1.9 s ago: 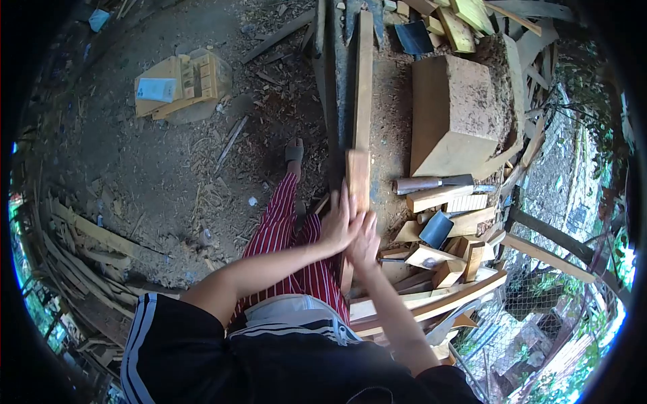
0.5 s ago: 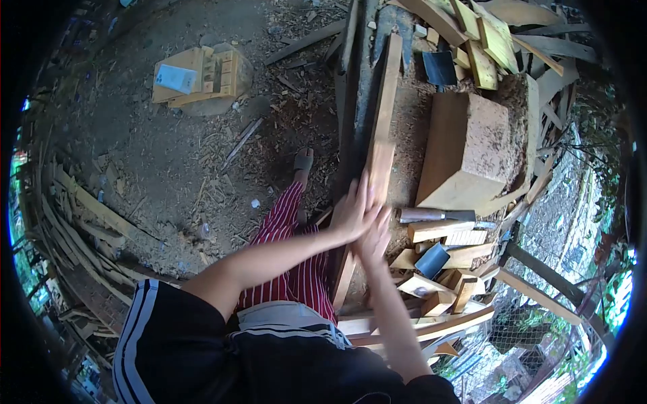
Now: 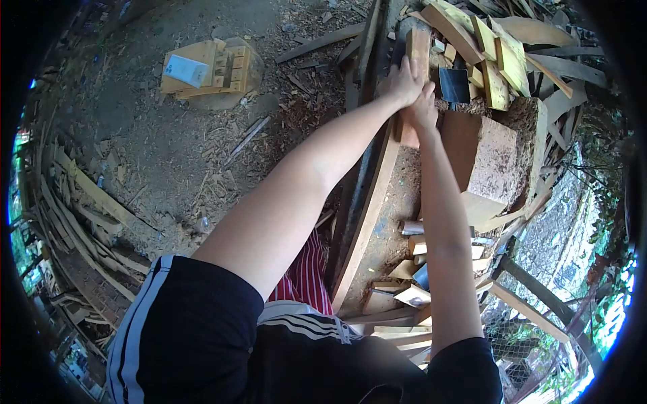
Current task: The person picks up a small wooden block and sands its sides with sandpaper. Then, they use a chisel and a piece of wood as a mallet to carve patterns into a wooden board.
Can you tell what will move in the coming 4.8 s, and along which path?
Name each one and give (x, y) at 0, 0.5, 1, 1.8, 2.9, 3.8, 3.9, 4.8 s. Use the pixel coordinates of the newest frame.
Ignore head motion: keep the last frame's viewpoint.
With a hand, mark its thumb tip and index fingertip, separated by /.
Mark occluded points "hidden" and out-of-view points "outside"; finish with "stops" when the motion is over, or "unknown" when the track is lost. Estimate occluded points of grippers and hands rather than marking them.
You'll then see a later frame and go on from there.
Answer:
long reddish wooden hand plane: (414, 86) (387, 269) (375, 265) stops
long narrow wooden plank: (382, 182) (382, 182) (381, 178) (342, 232) (360, 337) (448, 342) stops
left hand: (422, 74)/(402, 56) (377, 259)/(369, 228) (365, 252)/(354, 219) (373, 221)/(371, 222) (366, 356)/(376, 361) (438, 249)/(452, 257) (446, 222)/(463, 228) (430, 231)/(453, 220)
right hand: (403, 96)/(415, 81) (371, 285)/(396, 274) (334, 295)/(365, 288) (302, 308)/(339, 305) (302, 369)/(309, 376) (327, 323)/(336, 322) (338, 314)/(346, 313) unknown

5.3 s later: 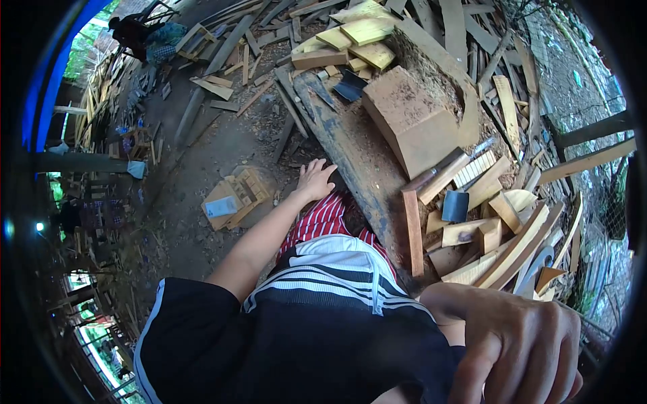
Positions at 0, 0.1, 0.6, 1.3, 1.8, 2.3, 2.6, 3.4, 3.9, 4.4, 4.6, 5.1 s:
small pale wooden block: hidden hidden hidden (340, 69) (376, 102) (402, 153) (400, 155) (414, 163) (443, 177) (442, 174) (443, 178) (439, 172)
dark curled sandpaper sheet: (455, 206) (455, 206) (455, 206) (455, 206) (455, 206) (455, 206) (455, 206) (455, 206) (457, 205) (456, 205) (458, 200) (467, 192)
left hand: (332, 186)/(334, 165) (331, 181)/(334, 160) (324, 100)/(327, 89) (334, 64)/(345, 66) (369, 82)/(384, 104) (393, 150)/(395, 158) (388, 156)/(389, 160) (413, 165)/(418, 151) (436, 167)/(448, 174) (441, 178)/(449, 167) (443, 182)/(450, 175) (441, 181)/(447, 170)

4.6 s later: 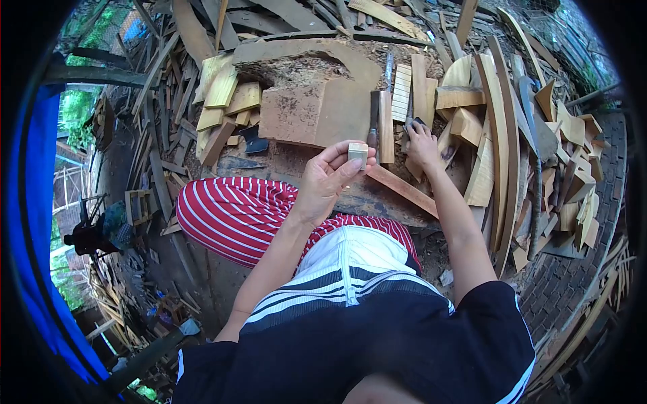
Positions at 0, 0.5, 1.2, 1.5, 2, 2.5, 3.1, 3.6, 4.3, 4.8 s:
small pale wooden block: (357, 155) (352, 151) (346, 147) (349, 148) hidden hidden (336, 126) (332, 119) hidden hidden
dark curled sandpaper sheet: (417, 127) (413, 117) (371, 134) (369, 143) (350, 123) (327, 127) (373, 106) (358, 118) (349, 104) (347, 96)
left hand: (358, 161)/(363, 143) (359, 158)/(358, 141) (350, 153)/(343, 138) (353, 154)/(347, 142) (341, 138)/(338, 127) (329, 133)/(328, 124) (340, 131)/(343, 117) (330, 115)/(342, 117) (338, 116)/(345, 119) (342, 116)/(344, 110)
right hand: (411, 143)/(409, 126) (416, 124)/(414, 116) (359, 149)/(354, 144) (362, 157)/(358, 131) (345, 135)/(340, 112) (328, 143)/(323, 120) (371, 99)/(361, 104) (349, 130)/(342, 102) (341, 128)/(341, 93) (340, 116)/(338, 87)

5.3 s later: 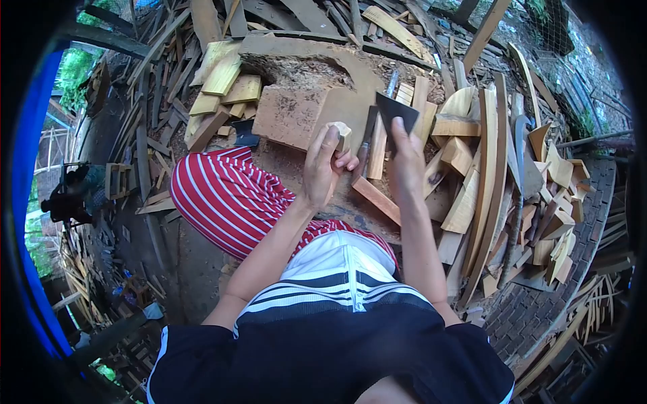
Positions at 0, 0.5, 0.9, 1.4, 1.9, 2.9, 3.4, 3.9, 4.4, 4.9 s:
small pale wooden block: (339, 134) (328, 135) (329, 137) (331, 141) (333, 144) (324, 143) (320, 142) hidden hidden hidden
dark curled sandpaper sheet: (396, 114) (370, 134) (347, 143) (348, 132) (369, 134) (344, 132) (381, 133) (352, 129) (350, 137) (349, 141)
left hand: (328, 127)/(348, 134) (307, 119)/(335, 138) (307, 120)/(330, 139) (311, 114)/(333, 134) (327, 117)/(349, 144) (307, 120)/(329, 135) (295, 116)/(333, 144) (327, 126)/(341, 131) (320, 118)/(335, 129) (311, 119)/(327, 127)
right hand: (396, 118)/(379, 124) (367, 145)/(362, 126) (336, 176)/(334, 138) (336, 159)/(334, 124) (365, 146)/(362, 123) (337, 160)/(337, 126) (376, 146)/(374, 123) (341, 159)/(339, 126) (342, 161)/(340, 126) (340, 168)/(335, 136)

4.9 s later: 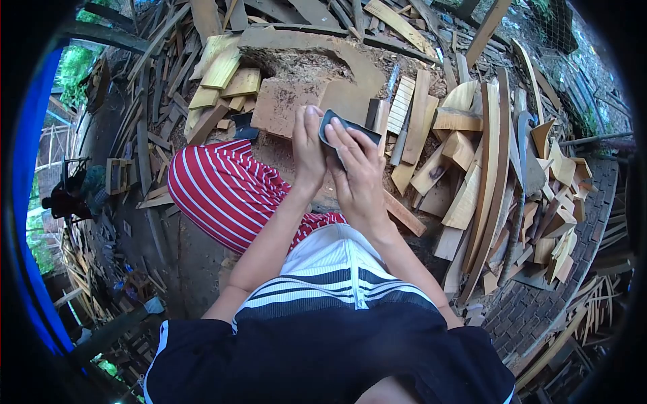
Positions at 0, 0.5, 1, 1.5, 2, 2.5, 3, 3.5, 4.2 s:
small pale wooden block: hidden (330, 117) (331, 122) (339, 129) (347, 136) (340, 131) (340, 133) (343, 133) (342, 139)
dark curled sandpaper sheet: (346, 132) (356, 124) (358, 126) (355, 124) (366, 116) (388, 118) (391, 127) (388, 129) (367, 129)
left hand: (307, 110)/(325, 119) (321, 113)/(327, 114) (324, 116)/(329, 119) (328, 118)/(331, 119) (335, 128)/(345, 134) (323, 117)/(343, 123) (327, 118)/(345, 122) (323, 115)/(350, 119) (324, 127)/(353, 121)
right hand: (336, 160)/(332, 128) (344, 147)/(344, 118) (345, 151)/(347, 118) (346, 144)/(348, 112) (351, 146)/(354, 108) (392, 123)/(374, 129) (394, 134)/(382, 152) (389, 137)/(380, 129) (359, 154)/(357, 123)

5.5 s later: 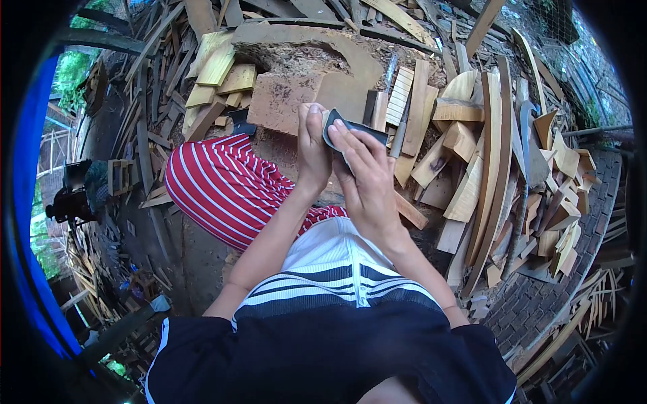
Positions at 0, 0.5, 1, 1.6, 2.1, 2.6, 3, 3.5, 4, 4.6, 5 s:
small pale wooden block: hidden hidden (329, 134) (331, 141) (318, 130) (321, 127) (323, 124) (328, 133) (335, 131) (357, 139) (350, 135)
dark curled sandpaper sheet: (350, 132) (353, 118) (385, 118) (391, 119) (376, 124) (339, 135) (382, 116) (407, 157) (388, 134) (370, 124) (363, 117)
left hand: (315, 111)/(331, 118) (333, 123)/(350, 123) (317, 113)/(346, 128) (309, 116)/(330, 123) (297, 112)/(332, 122) (293, 113)/(325, 115) (298, 112)/(326, 111) (317, 135)/(332, 111) (338, 144)/(333, 114) (356, 151)/(351, 125) (350, 149)/(346, 124)
right hand: (341, 162)/(339, 128) (349, 134)/(345, 109) (374, 133)/(371, 114) (391, 125)/(378, 131) (373, 138)/(372, 113) (327, 168)/(321, 130) (378, 126)/(378, 110) (390, 167)/(394, 153) (383, 148)/(381, 129) (366, 138)/(359, 123) (358, 134)/(358, 111)

